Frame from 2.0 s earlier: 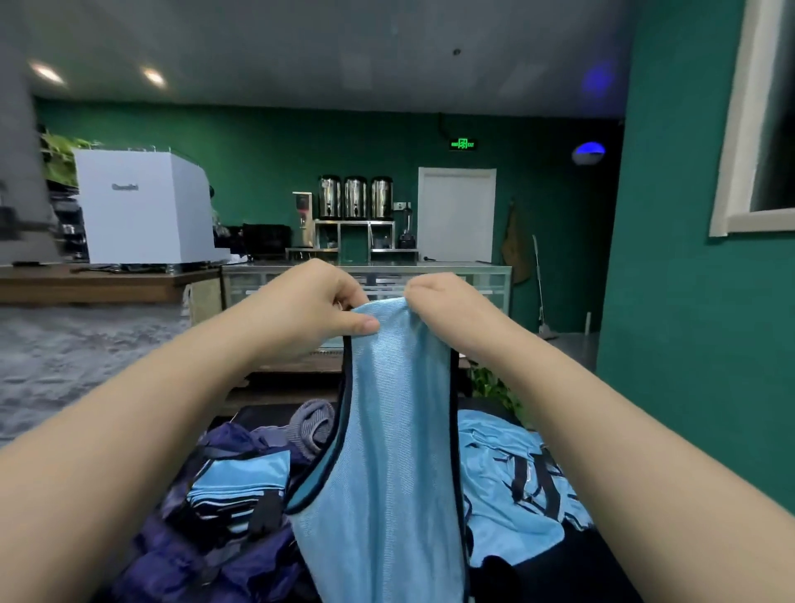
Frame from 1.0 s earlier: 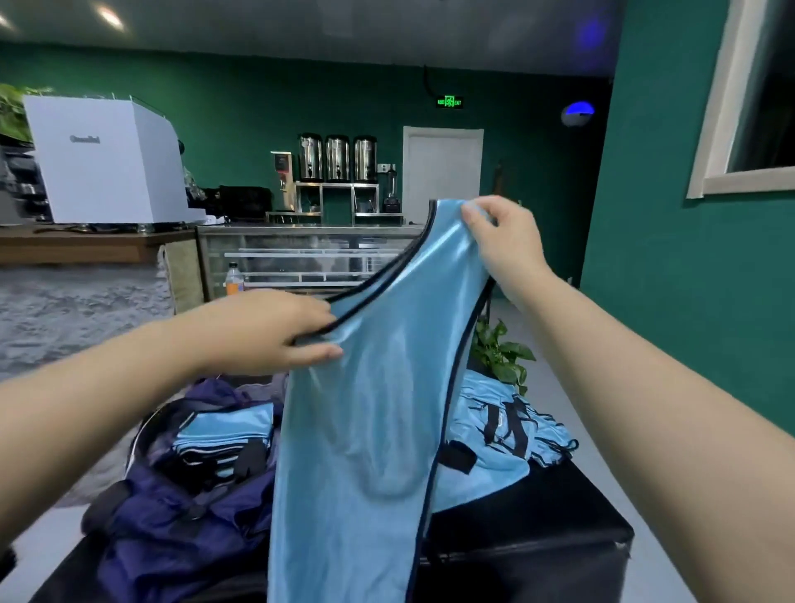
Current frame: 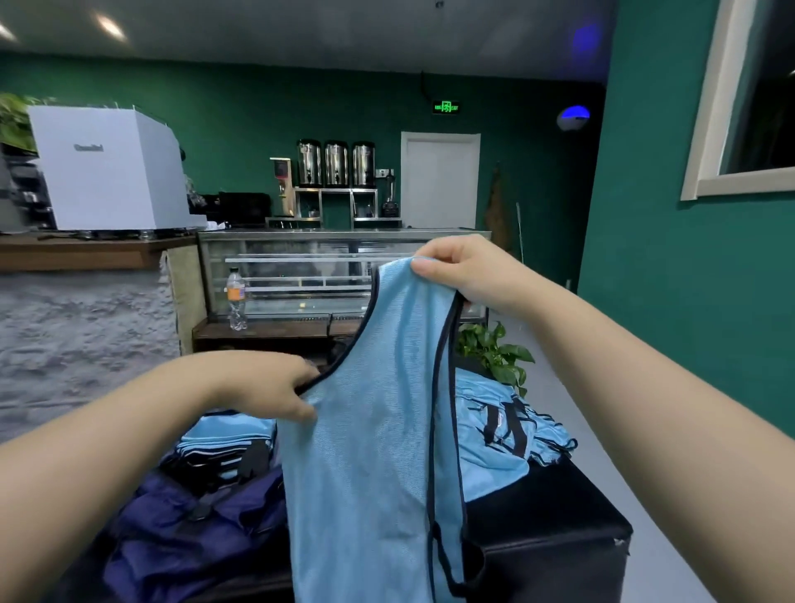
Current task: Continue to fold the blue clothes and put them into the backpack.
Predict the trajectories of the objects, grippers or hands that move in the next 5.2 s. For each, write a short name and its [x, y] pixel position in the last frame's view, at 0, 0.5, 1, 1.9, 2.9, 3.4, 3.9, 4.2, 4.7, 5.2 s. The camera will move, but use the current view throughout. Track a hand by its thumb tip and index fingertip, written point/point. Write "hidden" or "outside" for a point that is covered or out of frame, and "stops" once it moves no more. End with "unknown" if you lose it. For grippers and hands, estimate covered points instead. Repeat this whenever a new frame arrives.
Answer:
light blue sports bib with black trim: [376, 448] [365, 462] [393, 450] [371, 457] [379, 462] [379, 456] [375, 471] [373, 470] [369, 468] [373, 456]
left hand: [320, 418]/[312, 412] [359, 414]/[351, 393] [390, 346]/[387, 346] [362, 366]/[367, 353] [368, 371]/[378, 359] [375, 365]/[378, 371] [379, 371]/[379, 363] [374, 362]/[375, 361] [362, 360]/[362, 363] [366, 352]/[372, 338]
right hand: [409, 257]/[406, 275] [409, 293]/[402, 305] [396, 318]/[385, 326] [416, 349]/[417, 341] [415, 357]/[417, 343] [425, 358]/[420, 352] [426, 358]/[422, 354] [422, 358]/[416, 356] [412, 361]/[406, 351] [417, 352]/[410, 336]

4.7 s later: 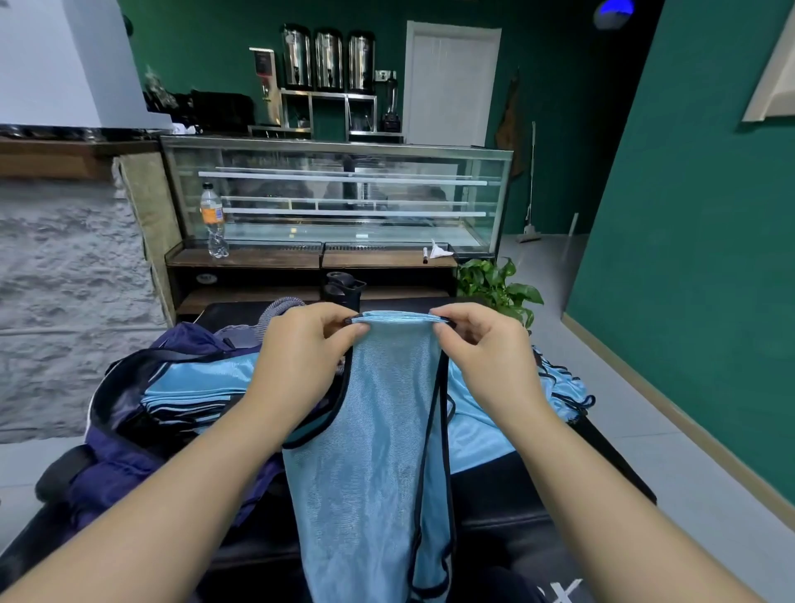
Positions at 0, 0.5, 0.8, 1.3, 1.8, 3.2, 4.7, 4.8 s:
light blue sports bib with black trim: [375, 466] [382, 457] [379, 461] [369, 461] [370, 457] [382, 498] [362, 525] [362, 525]
left hand: [366, 320]/[367, 325] [373, 312]/[384, 294] [373, 342]/[383, 298] [363, 325]/[363, 304] [361, 361]/[361, 318] [361, 371]/[392, 382] [394, 455]/[360, 455] [396, 455]/[361, 455]
right hand: [435, 323]/[428, 311] [444, 313]/[438, 293] [449, 326]/[442, 312] [432, 360]/[423, 357] [431, 361]/[418, 343] [404, 362]/[389, 359] [395, 444]/[388, 390] [395, 448]/[384, 392]

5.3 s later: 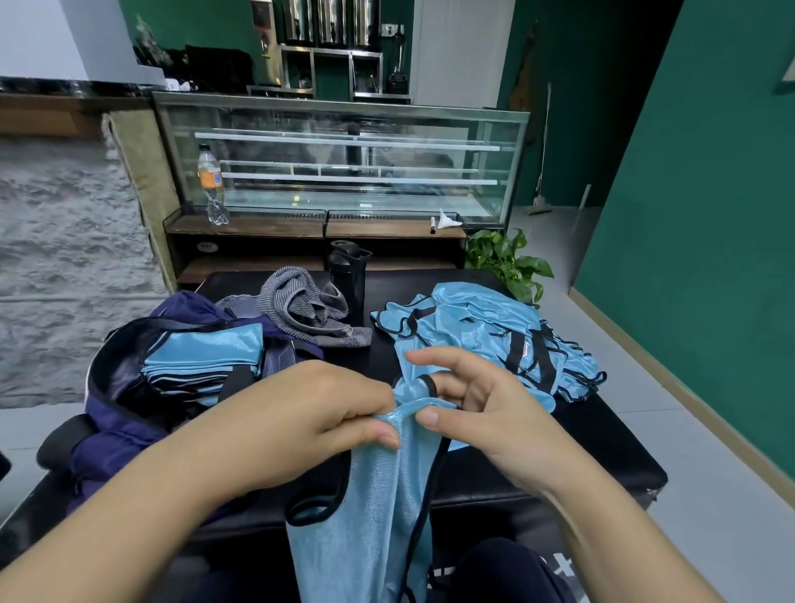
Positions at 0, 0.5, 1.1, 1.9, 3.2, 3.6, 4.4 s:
light blue sports bib with black trim: [370, 510] [369, 502] [359, 498] [357, 505] [407, 465] [434, 469] [395, 403]
left hand: [407, 430]/[374, 434] [386, 412]/[346, 412] [379, 394]/[346, 398] [374, 405]/[329, 393] [357, 443]/[312, 407] [376, 380]/[377, 376] [339, 352]/[342, 354]
right hand: [410, 420]/[400, 362] [416, 394]/[399, 374] [404, 389]/[410, 371] [422, 386]/[433, 390] [542, 170]/[526, 194] [625, 79]/[593, 108] [439, 252]/[437, 261]

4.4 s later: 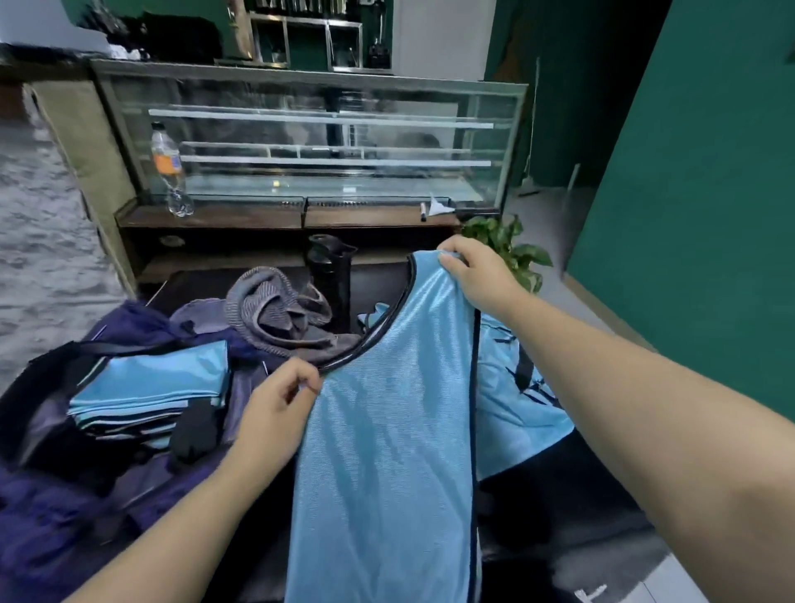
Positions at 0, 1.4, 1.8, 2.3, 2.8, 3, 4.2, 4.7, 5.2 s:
light blue sports bib with black trim: [391, 448] [367, 500] [374, 497] [374, 504] [386, 483] [386, 467] [400, 533] stops
left hand: [318, 386]/[322, 391] [314, 406]/[329, 386] [315, 406]/[329, 387] [328, 405]/[313, 388] [325, 357]/[328, 366] [314, 340]/[323, 339] [418, 499]/[420, 448] [420, 499]/[433, 462] [420, 500]/[433, 466]
right hand: [440, 253]/[437, 263] [386, 481]/[371, 465] [396, 414]/[411, 409] [415, 434]/[435, 429] [437, 380]/[446, 383] [435, 362]/[441, 365] [451, 461]/[451, 439] [469, 417]/[473, 409] [491, 401]/[474, 382]

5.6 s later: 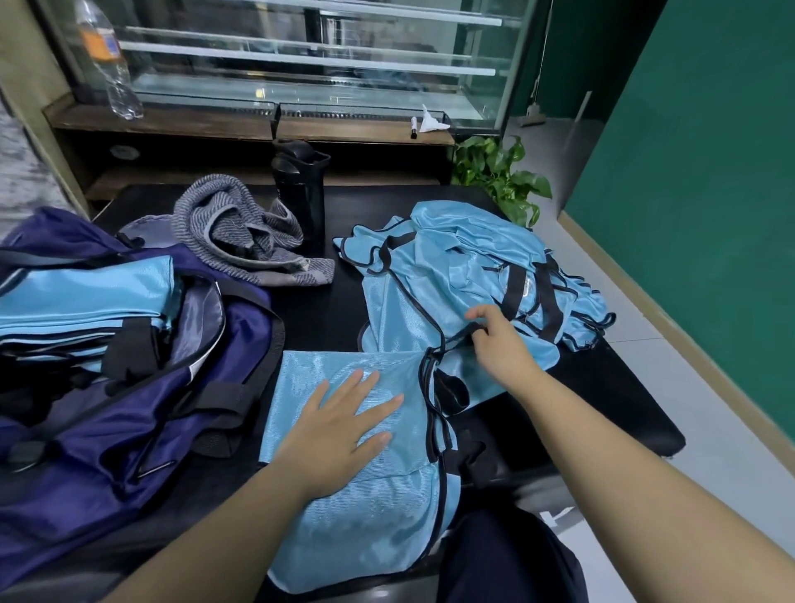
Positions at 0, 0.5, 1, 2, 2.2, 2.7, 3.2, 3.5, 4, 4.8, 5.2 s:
light blue sports bib with black trim: [369, 466] [354, 465] [357, 449] [349, 472] [349, 465] [343, 473] [328, 482] [341, 475] [338, 484] [357, 479] [356, 482]
left hand: [388, 431]/[405, 393] [334, 364]/[336, 328] [308, 329]/[298, 323] [284, 521]/[273, 522] [330, 405]/[333, 377] [292, 418]/[280, 415] [289, 455]/[300, 422] [309, 411]/[293, 405] [281, 451]/[260, 464] [319, 439]/[336, 410] [320, 438]/[337, 413]
right hand: [481, 332]/[463, 319] [397, 364]/[384, 336] [427, 355]/[427, 340] [419, 505]/[438, 501] [403, 480]/[402, 446] [431, 487]/[406, 474] [366, 502]/[392, 486] [403, 469]/[453, 509] [401, 427]/[418, 437] [368, 376]/[365, 364] [359, 392]/[361, 388]

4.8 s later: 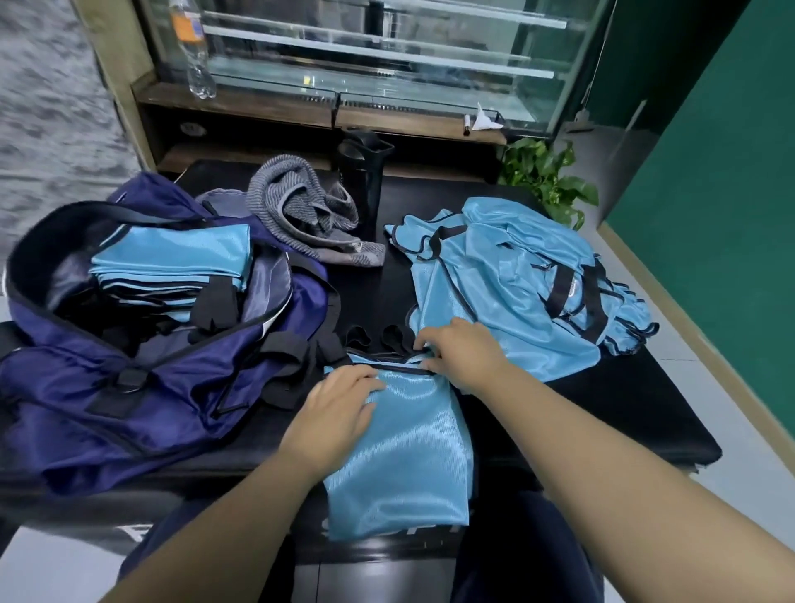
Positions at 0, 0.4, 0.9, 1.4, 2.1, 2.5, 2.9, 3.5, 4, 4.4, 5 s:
light blue sports bib with black trim: [400, 445] [399, 447] [401, 446] [394, 438] [392, 404] [386, 391] [383, 409] [394, 440] [350, 433] [274, 359] [172, 264]
left hand: [372, 402]/[385, 381] [373, 402]/[385, 384] [381, 415]/[394, 387] [323, 473]/[354, 444] [346, 447]/[354, 433] [326, 374]/[324, 396] [341, 382]/[315, 399] [352, 419]/[327, 427] [348, 364]/[376, 329] [279, 359]/[269, 320] [93, 232]/[74, 202]
right hand: [417, 353]/[413, 343] [408, 367]/[408, 363] [434, 386]/[422, 374] [494, 493]/[448, 445] [448, 427]/[439, 445] [435, 376]/[449, 411] [431, 384]/[447, 419] [441, 423]/[451, 442] [365, 372]/[333, 279] [297, 312]/[298, 314] [240, 255]/[254, 263]

